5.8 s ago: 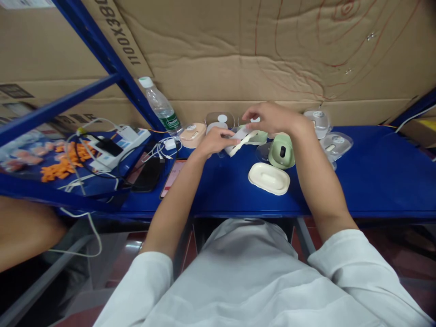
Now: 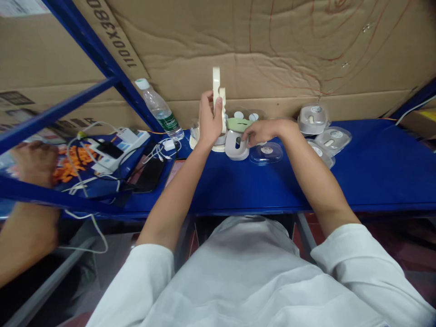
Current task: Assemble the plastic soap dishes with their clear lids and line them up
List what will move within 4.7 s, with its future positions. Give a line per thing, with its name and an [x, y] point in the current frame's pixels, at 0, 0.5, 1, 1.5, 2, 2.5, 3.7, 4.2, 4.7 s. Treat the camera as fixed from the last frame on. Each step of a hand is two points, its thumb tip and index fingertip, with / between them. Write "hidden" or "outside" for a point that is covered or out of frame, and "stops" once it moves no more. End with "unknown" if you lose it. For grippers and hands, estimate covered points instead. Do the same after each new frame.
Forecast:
lavender soap dish insert: [236, 144] [225, 153] stops
cream soap dish base: hidden [230, 111] [219, 121] stops
peach soap dish insert: [282, 128] [282, 128] [279, 126] [280, 127] [240, 115] [225, 115] [224, 99] [250, 108] [248, 109]
cream soap dish base: hidden hidden hidden hidden [242, 124] [225, 125] [212, 111] [178, 118] [184, 118]
clear plastic lid: hidden hidden [281, 120] [279, 120] [239, 104] [255, 115] hidden hidden hidden
right hand: [248, 147]/[242, 142] [258, 123]/[252, 122] [267, 132]/[274, 116] [267, 130]/[275, 116] [240, 118]/[241, 100] [246, 107]/[245, 104] [232, 109]/[231, 111] [262, 114]/[257, 111] [258, 116]/[255, 113]

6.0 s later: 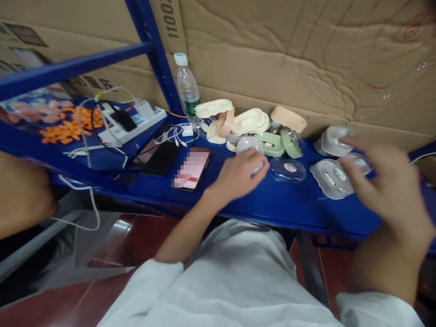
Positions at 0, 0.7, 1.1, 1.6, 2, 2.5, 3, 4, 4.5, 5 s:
clear plastic lid: [337, 174] [319, 195] [271, 196] [317, 179] stops
lavender soap dish insert: [332, 179] [321, 199] [253, 206] [257, 208] [254, 198] [236, 145] [239, 145] [227, 151] stops
cream soap dish base: hidden hidden hidden [263, 228] [258, 223] [257, 207] [282, 157] [266, 146] stops
clear plastic lid: [359, 163] [359, 163] [359, 163] [359, 163] [359, 163] [359, 163] [359, 163] [366, 174] [269, 198] [284, 135]
lavender soap dish insert: [354, 168] [354, 168] [354, 168] [354, 168] [354, 168] [354, 168] [354, 168] [361, 180] [260, 201] [257, 196]
left hand: [264, 162]/[265, 162] [252, 223]/[262, 203] [249, 231]/[247, 186] [253, 229]/[255, 209] [249, 214]/[249, 200] [233, 159]/[231, 158] [239, 172]/[238, 147] [240, 190]/[248, 183] [271, 222]/[267, 186] [260, 210]/[256, 183]

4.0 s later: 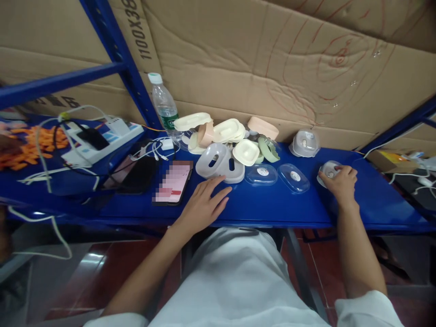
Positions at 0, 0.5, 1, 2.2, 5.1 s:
clear plastic lid: [332, 170] [250, 201] [258, 143] hidden hidden
lavender soap dish insert: [329, 175] [243, 206] [240, 202] [233, 176] [227, 128]
cream soap dish base: hidden hidden hidden [227, 198] [239, 159]
left hand: [224, 198]/[232, 190] [253, 224]/[250, 191] [243, 214]/[240, 189] [232, 204]/[231, 188] unknown
right hand: [318, 167]/[336, 169] [250, 233]/[249, 203] [255, 159]/[257, 143] [243, 197]/[236, 179] [299, 147]/[297, 143]

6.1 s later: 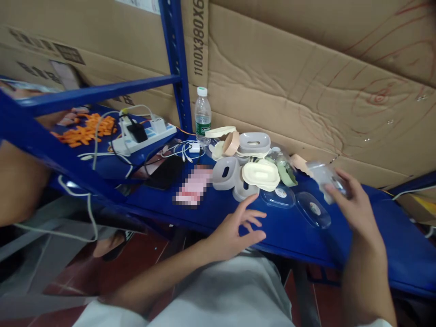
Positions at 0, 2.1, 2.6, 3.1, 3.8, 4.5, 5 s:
lavender soap dish insert: [328, 184] [263, 217] [263, 214] [254, 213] [263, 216] [250, 202] [245, 196]
cream soap dish base: hidden hidden hidden hidden [264, 237] [257, 224] [247, 211]
left hand: [266, 233]/[259, 193] [266, 231]/[256, 191] [263, 232]/[255, 191] [263, 232]/[255, 190] [261, 231]/[253, 189] [241, 212]/[237, 183] [245, 207]/[238, 181]

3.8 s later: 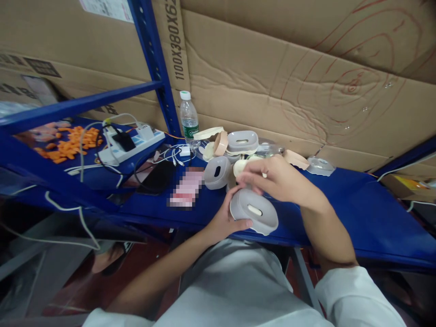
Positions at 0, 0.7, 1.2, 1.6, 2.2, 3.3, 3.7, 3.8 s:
lavender soap dish insert: [254, 211] [240, 199] [235, 194] [245, 181] [258, 132] hidden hidden hidden
cream soap dish base: [256, 230] [248, 218] [239, 208] [248, 201] [250, 200] [233, 128] [225, 120] [215, 124]
left hand: [251, 225]/[243, 187] [231, 209]/[227, 183] [235, 204]/[228, 181] [237, 211]/[228, 182] [244, 215]/[233, 182] [233, 205]/[234, 187] [237, 208]/[241, 195] [238, 209]/[242, 196]
right hand: [236, 171]/[242, 183] [242, 213]/[242, 205] [251, 198]/[243, 202] [251, 187]/[240, 180] [264, 140]/[262, 126] [239, 131]/[235, 128] [227, 124]/[223, 121] [221, 128]/[217, 127]

